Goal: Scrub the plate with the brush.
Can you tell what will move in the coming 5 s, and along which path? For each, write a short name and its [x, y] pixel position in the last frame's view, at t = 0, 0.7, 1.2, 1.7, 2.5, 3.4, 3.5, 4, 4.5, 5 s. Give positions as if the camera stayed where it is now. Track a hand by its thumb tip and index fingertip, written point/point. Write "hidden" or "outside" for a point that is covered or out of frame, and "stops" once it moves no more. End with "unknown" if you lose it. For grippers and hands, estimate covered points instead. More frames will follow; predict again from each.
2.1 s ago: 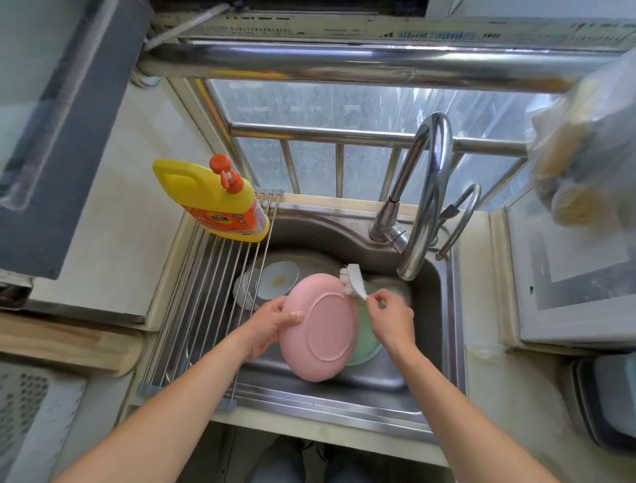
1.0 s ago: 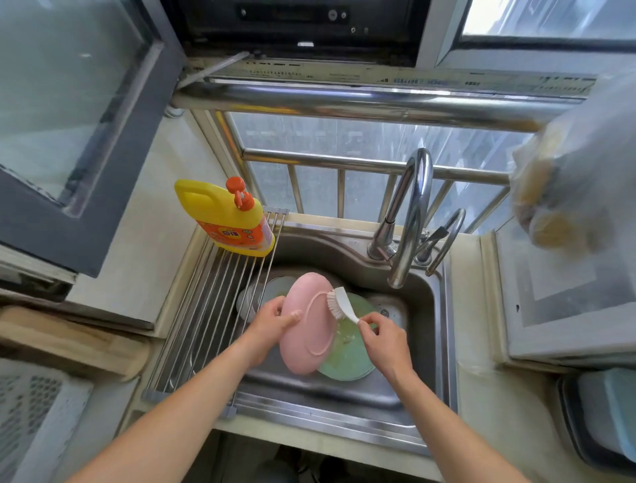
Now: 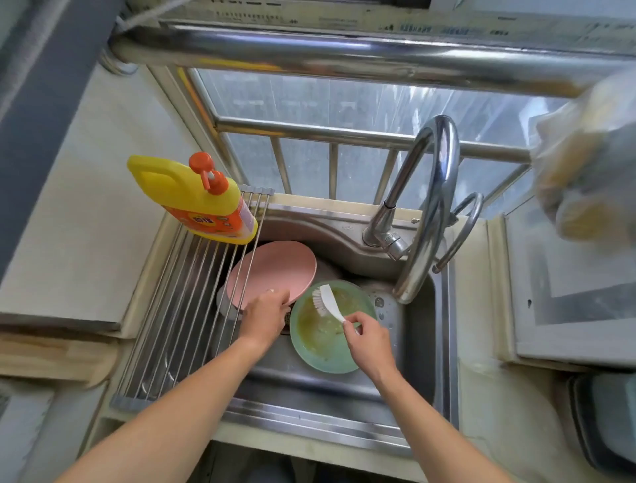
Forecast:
green plate: [331, 327] [331, 319] [331, 316] [333, 318] [341, 310] [347, 329] [352, 328] [353, 334] [343, 321] [340, 316]
white dish brush: [331, 305] [347, 319] [349, 318] [331, 315] [359, 318] [357, 307] [338, 305] [341, 308] [312, 324] [311, 316]
left hand: [283, 308]/[277, 311] [302, 357]/[303, 357] [300, 347]/[304, 344] [304, 355]/[312, 326] [305, 344]/[305, 310] [309, 356]/[317, 321] [311, 357]/[321, 323] [311, 364]/[325, 331] [300, 357]/[316, 324] [302, 357]/[315, 322]
right hand: [348, 322]/[342, 327] [359, 343]/[357, 340] [362, 342]/[359, 338] [349, 335]/[345, 335] [375, 336]/[373, 341] [374, 324]/[371, 330] [355, 324]/[352, 326] [360, 327]/[357, 328] [338, 339]/[336, 341] [332, 332]/[329, 334]

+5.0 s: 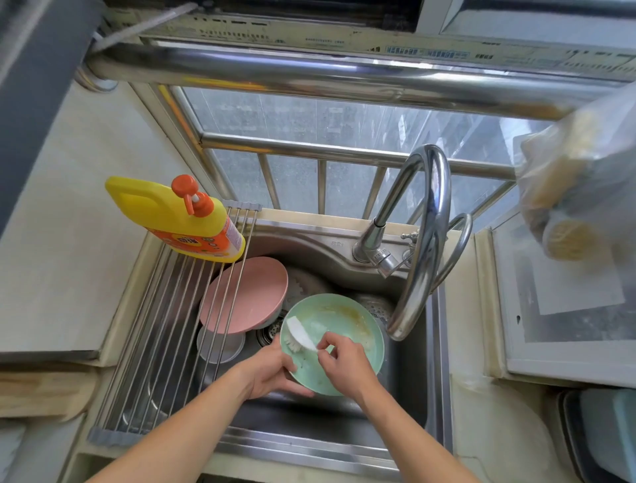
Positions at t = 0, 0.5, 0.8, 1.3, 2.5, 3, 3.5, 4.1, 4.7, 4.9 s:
green plate: [332, 344] [321, 336] [324, 333] [317, 329] stops
white dish brush: [301, 336] [336, 334] [301, 345] [334, 364] [338, 369] [342, 365] [314, 374] [339, 369] [321, 372] [339, 360]
left hand: [293, 379]/[306, 340] [290, 370]/[295, 329] [293, 371]/[298, 332] [290, 355]/[289, 316] [292, 362]/[288, 326] [288, 348]/[296, 333] [287, 356]/[297, 336] stops
right hand: [323, 351]/[321, 353] [354, 352]/[351, 352] [323, 367]/[323, 363] [355, 376]/[351, 375] [360, 384]/[350, 379] [361, 376]/[357, 374] [333, 385]/[340, 399] [360, 382]/[353, 381] [342, 378]/[345, 383] [357, 371]/[357, 369]

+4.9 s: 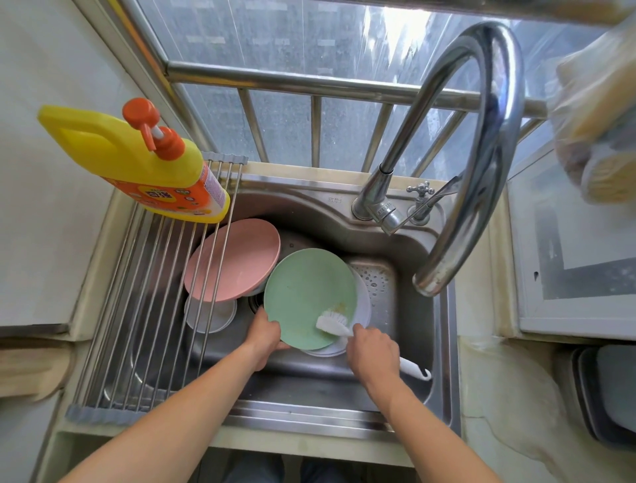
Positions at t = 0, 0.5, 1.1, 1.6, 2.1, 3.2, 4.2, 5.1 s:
white dish brush: [338, 326] [336, 330] [306, 345] [325, 340] [333, 332] [326, 335] [335, 325] [339, 320]
left hand: [281, 322]/[292, 303] [278, 322]/[286, 303] [272, 331]/[281, 317] [266, 329]/[275, 311] [274, 326]/[281, 313] [275, 329]/[283, 315] [270, 325]/[279, 313] [276, 323]/[285, 310]
right hand: [357, 336]/[357, 334] [357, 337]/[350, 335] [321, 345]/[332, 350] [340, 339]/[344, 339] [350, 342]/[346, 340] [346, 338]/[343, 335] [350, 327]/[352, 327] [359, 323]/[356, 320]

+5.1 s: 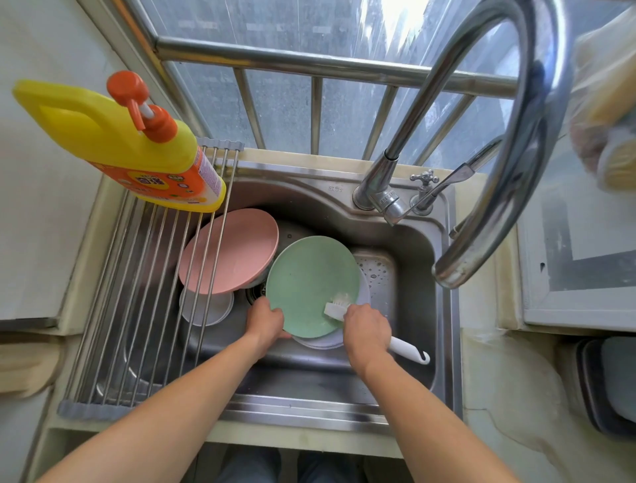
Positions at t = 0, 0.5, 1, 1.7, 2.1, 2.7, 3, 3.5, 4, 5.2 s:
green plate: [312, 287] [313, 286] [308, 292] [309, 289] [312, 281] [316, 282] [317, 281] [310, 281] [309, 282] [320, 315]
white dish brush: [339, 313] [332, 319] [340, 311] [329, 304] [351, 290] [315, 323] [324, 318] [317, 320] [340, 311] [308, 285]
left hand: [274, 316]/[283, 302] [271, 314]/[283, 301] [271, 319]/[282, 305] [272, 315]/[283, 300] [282, 297]/[292, 283] [276, 303]/[283, 283] [277, 302]/[285, 280] [269, 303]/[278, 280] [271, 305]/[280, 282] [291, 317]/[303, 309]
right hand: [359, 315]/[356, 313] [351, 321]/[347, 318] [354, 314]/[356, 319] [338, 308]/[346, 323] [362, 317]/[363, 311] [344, 324]/[348, 330] [351, 325]/[348, 327] [345, 326]/[344, 328] [366, 326]/[358, 325] [325, 300]/[323, 314]

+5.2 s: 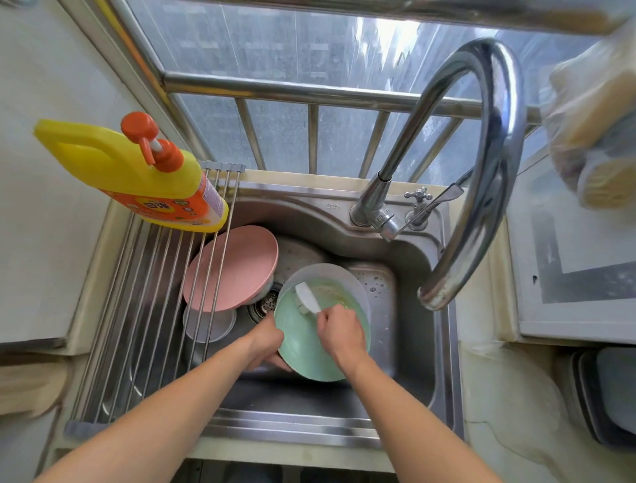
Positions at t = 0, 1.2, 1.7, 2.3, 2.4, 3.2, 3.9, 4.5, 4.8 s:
green plate: [321, 330] [311, 317] [316, 314] [317, 316] [315, 315] [306, 336] [305, 328] [300, 341] [294, 341]
white dish brush: [309, 300] [310, 317] [328, 308] [332, 308] [336, 310] [352, 281] [333, 275] [354, 285] [347, 276]
left hand: [292, 332]/[304, 324] [284, 313]/[280, 309] [272, 364]/[283, 359] [280, 364]/[286, 360] [287, 355]/[289, 349] [302, 335]/[299, 316] [298, 321]/[294, 293] [291, 332]/[293, 301] [296, 338]/[299, 304]
right hand: [326, 314]/[324, 329] [334, 326]/[335, 334] [345, 321]/[345, 329] [351, 320]/[351, 333] [355, 321]/[355, 331] [369, 306]/[364, 293] [353, 300]/[345, 294] [372, 307]/[364, 309] [369, 302]/[360, 304]

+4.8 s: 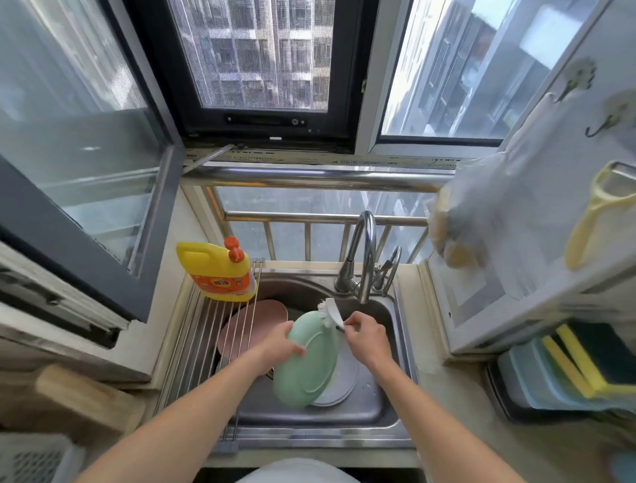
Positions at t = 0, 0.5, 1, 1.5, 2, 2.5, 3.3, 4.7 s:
green plate: [305, 359] [312, 340] [306, 326] [315, 334] [304, 343] [306, 352] [311, 327] [321, 362]
white dish brush: [334, 314] [326, 302] [334, 319] [342, 308] [326, 301] [321, 305] [318, 325] [326, 320]
left hand: [306, 354]/[306, 337] [301, 333]/[303, 320] [298, 320]/[289, 318] [305, 337]/[301, 322] [297, 346]/[299, 325] [304, 353]/[307, 333] [300, 324]/[295, 319] [310, 357]/[305, 346]
right hand: [347, 328]/[343, 330] [340, 316]/[336, 318] [347, 329]/[343, 331] [354, 316]/[351, 322] [339, 314]/[336, 317] [335, 319]/[333, 321] [334, 338]/[331, 337] [342, 331]/[338, 330]

